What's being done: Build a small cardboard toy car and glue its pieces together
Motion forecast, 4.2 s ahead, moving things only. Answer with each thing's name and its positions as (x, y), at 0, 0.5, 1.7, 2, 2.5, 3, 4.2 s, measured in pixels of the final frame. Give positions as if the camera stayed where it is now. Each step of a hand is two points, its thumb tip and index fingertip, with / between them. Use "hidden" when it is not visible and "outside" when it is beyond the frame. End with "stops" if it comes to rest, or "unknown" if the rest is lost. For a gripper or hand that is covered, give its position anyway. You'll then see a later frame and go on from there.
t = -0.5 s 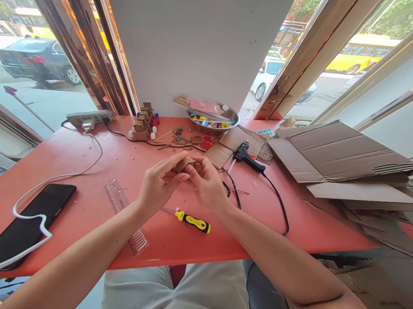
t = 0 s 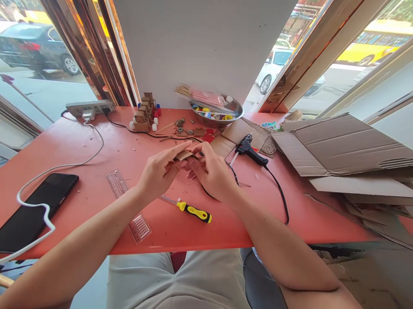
small folded cardboard car body: (187, 158) (188, 164) (196, 161) (203, 155) (195, 160) (195, 160) (193, 157)
left hand: (187, 160)/(192, 144) (196, 160)/(194, 156) (195, 161)/(191, 156) (194, 157)/(192, 155) (196, 159)/(197, 157) (198, 158)/(196, 156) (195, 155)/(191, 156)
right hand: (178, 155)/(190, 157) (178, 174)/(186, 163) (187, 170)/(179, 160) (192, 163)/(185, 150) (194, 166)/(181, 153) (189, 163)/(175, 149) (184, 162)/(174, 146)

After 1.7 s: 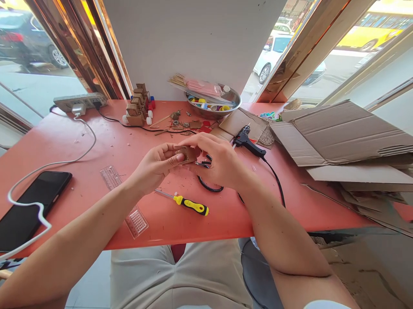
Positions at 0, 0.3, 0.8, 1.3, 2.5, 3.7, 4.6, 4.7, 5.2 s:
small folded cardboard car body: (191, 154) (198, 148) (190, 154) (190, 153) (188, 150) stops
left hand: (189, 154)/(186, 150) (188, 150)/(187, 148) (190, 151)/(192, 150) (192, 150)/(191, 149) (189, 147)/(185, 149) (189, 148)/(183, 153) (192, 152)/(190, 156) (193, 153)/(190, 155) (177, 140)/(181, 148)
right hand: (182, 163)/(173, 154) (187, 157)/(180, 143) (190, 159)/(175, 146) (185, 157)/(169, 143) (179, 155)/(169, 139) (182, 156)/(174, 143) (183, 157)/(172, 144) (182, 157)/(173, 144) (178, 160)/(173, 142)

